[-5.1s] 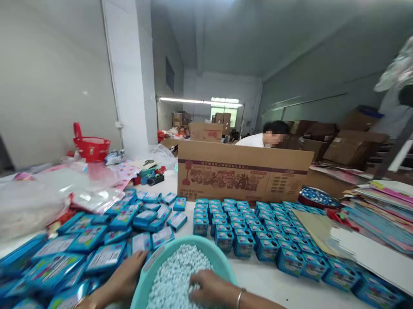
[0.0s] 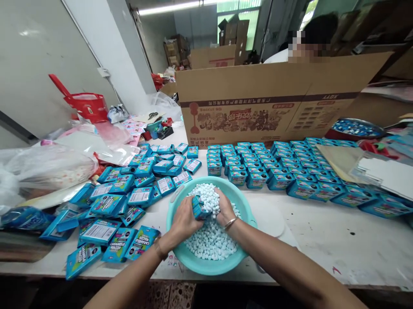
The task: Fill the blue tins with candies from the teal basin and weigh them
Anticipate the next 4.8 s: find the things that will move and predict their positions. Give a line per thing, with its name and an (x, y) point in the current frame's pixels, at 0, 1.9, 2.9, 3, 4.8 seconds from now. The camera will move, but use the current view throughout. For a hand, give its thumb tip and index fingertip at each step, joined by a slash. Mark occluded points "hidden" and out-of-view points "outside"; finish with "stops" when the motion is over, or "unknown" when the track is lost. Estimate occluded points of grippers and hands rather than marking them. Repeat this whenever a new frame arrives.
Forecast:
blue candy tin: (201, 204) (201, 212) (198, 196) (198, 198) (191, 209)
blue candy tin: (198, 211) (200, 222) (199, 207) (199, 209) (188, 223)
left hand: (200, 218)/(197, 197) (192, 226)/(198, 211) (205, 216)/(194, 192) (205, 215)/(194, 193) (198, 233)/(188, 202)

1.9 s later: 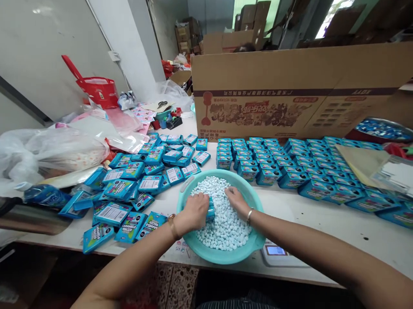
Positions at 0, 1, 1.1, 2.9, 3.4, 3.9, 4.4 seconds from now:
blue candy tin: (210, 204) (207, 188) (208, 190) (204, 201) (211, 196) (207, 197) (208, 191)
blue candy tin: (210, 214) (209, 198) (210, 200) (202, 214) (211, 207) (207, 211) (207, 204)
left hand: (201, 217)/(207, 203) (215, 208)/(205, 184) (215, 208)/(204, 185) (209, 224)/(199, 193) (211, 218)/(205, 195) (212, 220)/(202, 191) (213, 214)/(204, 186)

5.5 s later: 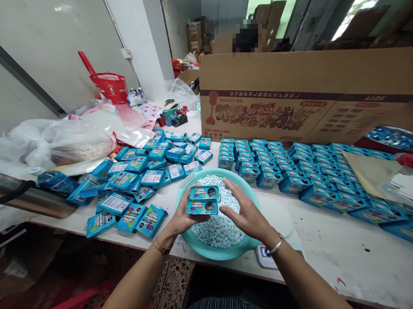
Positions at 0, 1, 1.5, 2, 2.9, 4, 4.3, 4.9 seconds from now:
blue candy tin: (204, 193) (279, 208) (284, 208) (286, 205) stops
blue candy tin: (202, 208) (197, 207) (196, 209) stops
handful of pale blue candies: hidden hidden hidden hidden (313, 197) (334, 208) (326, 205) (327, 203)
left hand: (210, 218)/(202, 186) (207, 210)/(192, 200) (205, 211)/(190, 202) (202, 210)/(189, 201) (199, 208)/(184, 202) (202, 210)/(186, 200) stops
right hand: (223, 206)/(223, 178) (293, 217)/(294, 198) (279, 201)/(272, 195) (221, 238)/(220, 221) (322, 177)/(311, 187) (347, 193)/(341, 198) (337, 192)/(330, 196) (341, 189)/(332, 194)

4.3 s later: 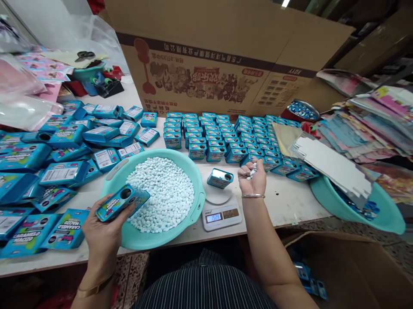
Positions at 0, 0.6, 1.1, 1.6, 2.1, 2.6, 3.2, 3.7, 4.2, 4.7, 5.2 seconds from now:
blue candy tin: (220, 179) (220, 179) (220, 179) (220, 179) (220, 179) (220, 179) (220, 179) (220, 179) (249, 182) (261, 169) (261, 169)
blue candy tin: (123, 204) (123, 202) (123, 204) (123, 203) (125, 203) (124, 204) (132, 195) (223, 181) (253, 172) (246, 176) (220, 178)
handful of pale blue candies: (252, 170) (253, 168) (246, 169) (263, 166) (251, 172) hidden hidden hidden hidden (278, 187) (254, 174)
left hand: (135, 202)/(116, 195) (135, 202)/(116, 195) (135, 202)/(116, 195) (135, 203)/(116, 195) (135, 202)/(118, 195) (136, 202)/(119, 195) (142, 197)/(128, 186) (225, 195)/(222, 176) (256, 181)/(249, 167) (248, 183)/(244, 170) (219, 190)/(219, 164)
right hand: (261, 158)/(255, 162) (263, 155)/(257, 160) (258, 152)/(249, 161) (271, 151)/(265, 160) (253, 156)/(249, 169) (207, 148)/(209, 162) (249, 161)/(242, 165) (239, 177)/(233, 170) (264, 172)/(252, 167) (287, 178)/(277, 179) (258, 159)/(256, 163)

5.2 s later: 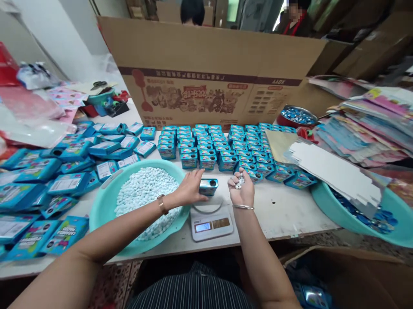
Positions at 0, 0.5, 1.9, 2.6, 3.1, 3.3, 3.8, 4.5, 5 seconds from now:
blue candy tin: (207, 186) (203, 187) (206, 187) (206, 186) (208, 186) (212, 185) (232, 170) hidden hidden
blue candy tin: (66, 235) (66, 235) (66, 235) (66, 235) (66, 235) (66, 235) (66, 235) (66, 230) outside
handful of pale blue candies: (239, 181) (221, 171) hidden hidden hidden hidden hidden hidden hidden
left hand: (207, 199)/(207, 173) (149, 211)/(136, 191) (201, 191)/(202, 171) (201, 191)/(202, 173) (206, 191)/(206, 175) (210, 189)/(211, 180) (229, 173)/(230, 152) (91, 236)/(73, 222) outside
right hand: (242, 166)/(241, 171) (225, 158)/(224, 163) (220, 163)/(218, 170) (213, 178)/(214, 182) unknown

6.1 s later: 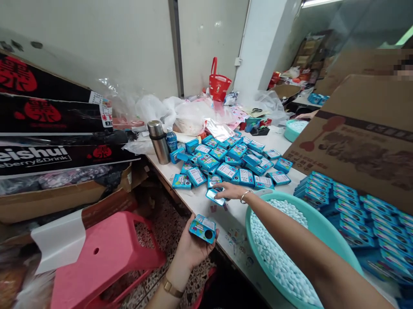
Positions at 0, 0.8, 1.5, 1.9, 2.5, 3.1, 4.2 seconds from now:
blue candy tin: (203, 229) (216, 222) (215, 215) (224, 211) (286, 224) (288, 231) (283, 223)
blue candy tin: (216, 196) (219, 205) (218, 205) (224, 200) (292, 223) (293, 225) (287, 215)
left hand: (196, 214)/(209, 221) (209, 209)/(220, 214) (216, 221)/(206, 210) (231, 215)/(220, 196) (287, 237)/(289, 219) (286, 242)/(292, 225) (284, 234)/(285, 211)
right hand: (214, 200)/(211, 189) (220, 210)/(215, 199) (218, 223)/(214, 200) (245, 227)/(241, 221) (282, 238)/(277, 232) (307, 214)/(293, 215) (323, 201)/(309, 205)

